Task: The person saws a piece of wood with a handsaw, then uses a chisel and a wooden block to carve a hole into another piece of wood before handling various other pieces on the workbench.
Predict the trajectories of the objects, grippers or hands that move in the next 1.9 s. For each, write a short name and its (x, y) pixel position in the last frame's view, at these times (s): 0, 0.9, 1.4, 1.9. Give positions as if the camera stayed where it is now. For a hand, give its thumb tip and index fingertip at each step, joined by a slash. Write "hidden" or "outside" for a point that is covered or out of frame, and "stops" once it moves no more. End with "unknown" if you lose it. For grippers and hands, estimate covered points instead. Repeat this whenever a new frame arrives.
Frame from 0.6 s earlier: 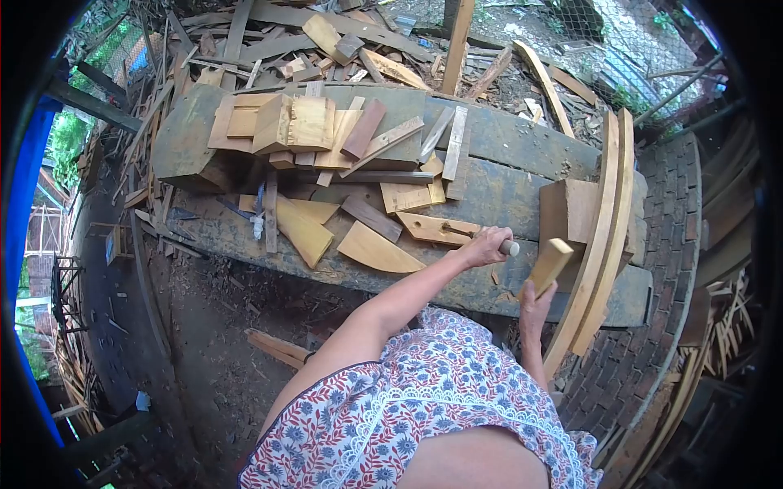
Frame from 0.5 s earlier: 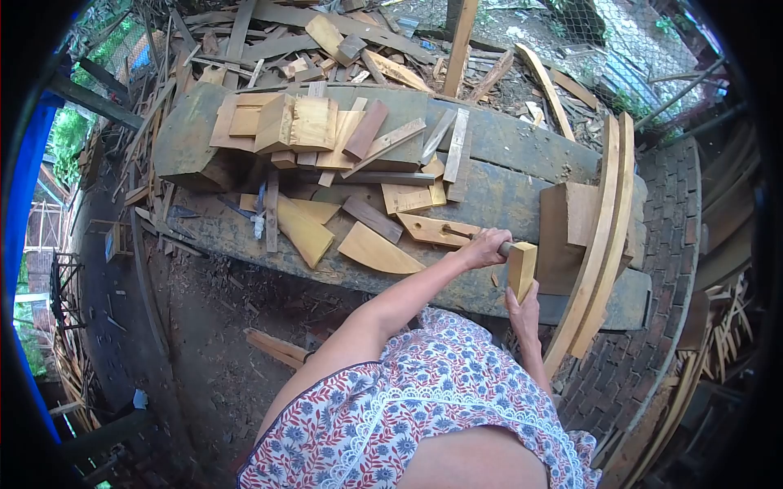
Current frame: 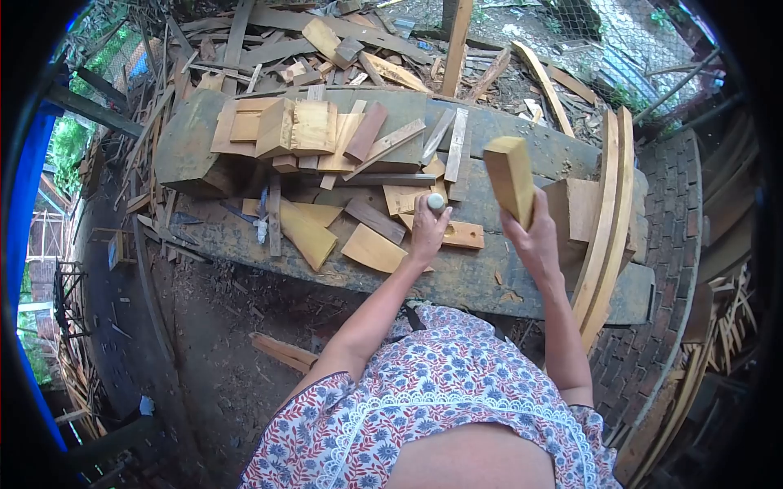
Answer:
chisel with a round pale handle end: (434, 209) (479, 227) (501, 241) (483, 217)
long yellow wooden block: (511, 181) (543, 252) (540, 269) (520, 263)
left hand: (451, 210)/(437, 197) (488, 234)/(484, 219) (515, 253)/(510, 239) (494, 223)/(488, 206)
right hand: (500, 214)/(519, 190) (531, 270)/(543, 262) (528, 287)/(543, 275) (510, 286)/(529, 268)

